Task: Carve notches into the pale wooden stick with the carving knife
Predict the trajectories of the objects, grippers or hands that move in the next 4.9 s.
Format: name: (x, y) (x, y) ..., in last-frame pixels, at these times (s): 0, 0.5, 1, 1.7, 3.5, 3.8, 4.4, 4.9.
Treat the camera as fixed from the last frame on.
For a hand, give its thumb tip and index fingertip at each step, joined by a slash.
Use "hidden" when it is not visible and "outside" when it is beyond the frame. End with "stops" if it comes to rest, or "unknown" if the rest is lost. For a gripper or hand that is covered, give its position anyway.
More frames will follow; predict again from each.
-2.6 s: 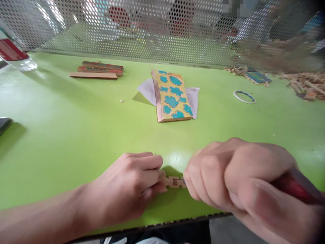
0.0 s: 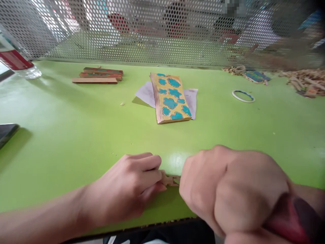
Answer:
red-handled carving knife: hidden hidden (202, 184) (180, 179) (251, 148) (199, 186) (184, 180) hidden

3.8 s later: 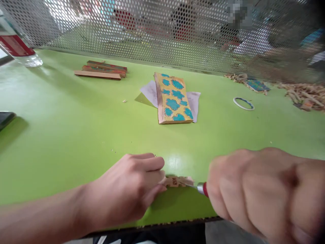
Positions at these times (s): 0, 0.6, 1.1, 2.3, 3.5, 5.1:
red-handled carving knife: (203, 189) (187, 182) hidden (204, 186) (187, 181) (191, 183)

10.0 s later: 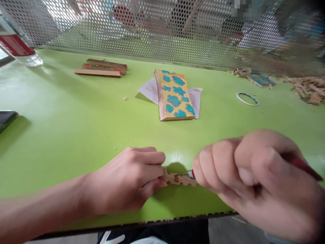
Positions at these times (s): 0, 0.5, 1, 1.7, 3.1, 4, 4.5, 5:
pale notched wooden stick: (172, 178) (171, 178) (171, 178) (173, 178) (172, 178) (173, 179) (172, 180) (164, 181)
red-handled carving knife: hidden (195, 177) (191, 180) hidden hidden hidden (274, 160) (261, 152)
left hand: (163, 175)/(156, 187) (164, 176)/(155, 189) (163, 176)/(156, 190) (165, 176)/(158, 188) (164, 176)/(157, 190) (163, 176)/(155, 189) (163, 176)/(158, 185) (155, 170)/(160, 180)

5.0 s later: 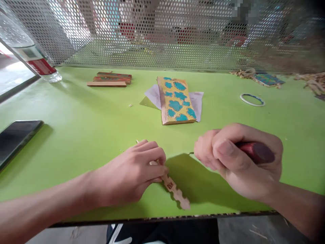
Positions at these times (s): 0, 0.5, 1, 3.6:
pale notched wooden stick: (167, 180) (166, 170) (161, 176) (163, 163)
red-handled carving knife: (246, 150) (224, 133) (229, 128) (188, 121)
left hand: (158, 170)/(164, 180) (160, 167)/(159, 172) (156, 163)/(168, 166) (149, 167)/(153, 169)
right hand: (218, 146)/(220, 163) (193, 130)/(199, 142) (209, 129)/(207, 143) (149, 126)/(190, 154)

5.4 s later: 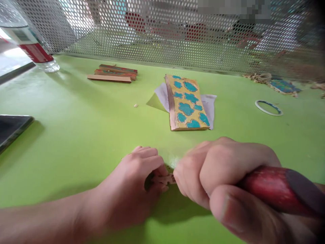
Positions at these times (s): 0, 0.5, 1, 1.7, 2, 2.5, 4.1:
pale notched wooden stick: hidden (168, 179) (172, 178) (180, 178) (179, 178) (173, 179) (171, 180)
red-handled carving knife: hidden hidden (241, 150) (192, 133) (227, 127) hidden hidden

